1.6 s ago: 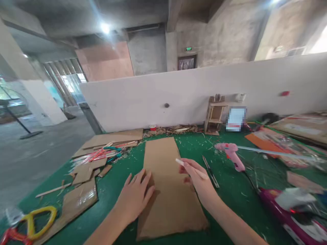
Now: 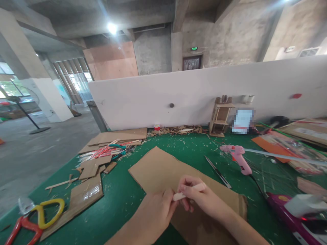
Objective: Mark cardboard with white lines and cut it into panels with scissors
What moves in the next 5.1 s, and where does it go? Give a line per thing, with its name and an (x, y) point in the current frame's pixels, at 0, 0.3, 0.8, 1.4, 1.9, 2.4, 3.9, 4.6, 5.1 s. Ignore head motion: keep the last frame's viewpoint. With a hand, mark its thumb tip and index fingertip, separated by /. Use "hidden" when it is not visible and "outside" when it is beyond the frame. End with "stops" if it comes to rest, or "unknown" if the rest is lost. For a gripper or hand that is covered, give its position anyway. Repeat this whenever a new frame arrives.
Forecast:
large brown cardboard sheet: (180, 192) (182, 195) (176, 198) (167, 198) (174, 182) stops
white marker pen: (190, 191) (204, 167) (196, 170) (216, 160) (213, 161) (183, 175) (181, 175) (181, 182) (182, 193)
slim metal utility knife: (218, 171) (218, 171) (218, 171) (210, 162) (216, 164) (222, 166) stops
left hand: (174, 199)/(173, 204) (141, 181)/(135, 179) (160, 195)/(158, 181) (144, 204)/(138, 190) (148, 198)/(138, 186) (148, 164)/(143, 169) (150, 167)/(144, 172) stops
right hand: (180, 184)/(183, 193) (197, 159)/(193, 163) (191, 176)/(188, 162) (222, 169)/(209, 154) (205, 159)/(203, 159) (174, 172)/(178, 178) (174, 172)/(177, 178) (173, 182)/(179, 186) (174, 193)/(182, 198)

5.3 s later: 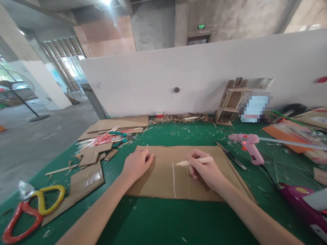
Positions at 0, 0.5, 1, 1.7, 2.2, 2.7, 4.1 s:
large brown cardboard sheet: (183, 172) (182, 172) (182, 172) (182, 172) (181, 172) (163, 195) (164, 173)
white marker pen: (194, 161) (185, 147) (182, 146) (184, 152) (188, 147) (181, 176) (201, 157)
left hand: (152, 155)/(147, 160) (153, 155)/(147, 160) (153, 156)/(147, 161) (153, 155)/(147, 160) (154, 156)/(147, 161) (153, 149)/(151, 151) (185, 187)/(183, 186)
right hand: (186, 157)/(191, 164) (179, 145)/(182, 147) (178, 145)/(180, 148) (180, 151)/(183, 155) (183, 144)/(184, 150) (183, 164)/(173, 170) (190, 155)/(193, 158)

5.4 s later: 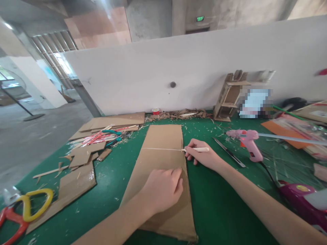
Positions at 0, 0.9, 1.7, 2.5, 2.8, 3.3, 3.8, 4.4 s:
white marker pen: (196, 150) (197, 152) (199, 158) (198, 159) (198, 160) (199, 161) (200, 162) (203, 162)
left hand: (180, 179)/(182, 176) (180, 179)/(182, 173) (178, 176)/(178, 179) (178, 176)/(176, 180) (177, 176)/(175, 181) (177, 175)/(175, 180) (177, 175)/(175, 181) (176, 168)/(175, 173)
right hand: (185, 148)/(189, 151) (185, 149)/(190, 155) (188, 155)/(192, 159) (187, 156)/(192, 160) (188, 158)/(193, 162) stops

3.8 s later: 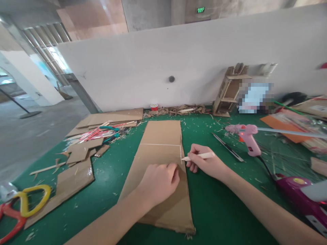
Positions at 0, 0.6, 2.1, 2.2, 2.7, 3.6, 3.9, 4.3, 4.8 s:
large brown cardboard sheet: (160, 165) (159, 160) (161, 150) stops
white marker pen: (198, 157) (202, 157) (196, 149) (196, 150) (198, 152) (200, 158) (201, 161) stops
left hand: (176, 170)/(173, 175) (175, 163)/(173, 168) (174, 153)/(175, 154) (174, 153)/(174, 155) (174, 153)/(174, 155) (174, 154)/(175, 154) (173, 154)/(173, 155) stops
right hand: (188, 155)/(192, 160) (189, 153)/(194, 158) (187, 149)/(190, 152) (187, 150)/(190, 154) (188, 152)/(191, 156) (189, 156)/(193, 161) (190, 158)/(193, 163) stops

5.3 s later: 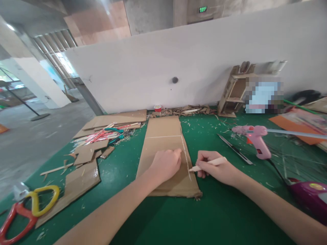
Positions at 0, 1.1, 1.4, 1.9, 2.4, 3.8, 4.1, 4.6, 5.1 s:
large brown cardboard sheet: (166, 152) (166, 152) (166, 152) (166, 152) (166, 152) (179, 162) stops
white marker pen: (207, 165) (209, 175) (209, 175) (210, 179) (214, 146) (223, 142) (212, 140) (182, 136) (182, 136)
left hand: (178, 156)/(179, 157) (179, 154)/(178, 158) (179, 155)/(178, 158) (179, 155)/(179, 157) (179, 155)/(179, 157) (154, 140)/(146, 144) (156, 140)/(155, 135) (159, 153)/(158, 136) (159, 154)/(158, 136)
right hand: (196, 163)/(201, 168) (198, 177)/(205, 181) (198, 178)/(205, 181) (199, 181)/(207, 184) (205, 141)/(205, 142) (213, 135)/(211, 136) (206, 132)/(200, 133) (174, 135)/(178, 138) (174, 137)/(177, 139)

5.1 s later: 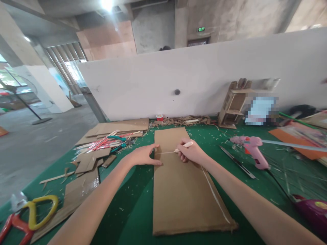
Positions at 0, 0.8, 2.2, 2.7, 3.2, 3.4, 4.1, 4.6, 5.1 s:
white marker pen: (184, 147) (183, 148) (184, 148) (184, 149) (184, 149) (185, 150) (187, 154) (187, 155) (188, 152)
right hand: (177, 148)/(179, 150) (176, 149)/(179, 150) (177, 148)/(180, 152) (178, 150)/(181, 153) (179, 150)/(181, 153) (179, 151)/(182, 154) (180, 154)/(182, 158) (180, 156)/(183, 159) (183, 151)/(185, 156)

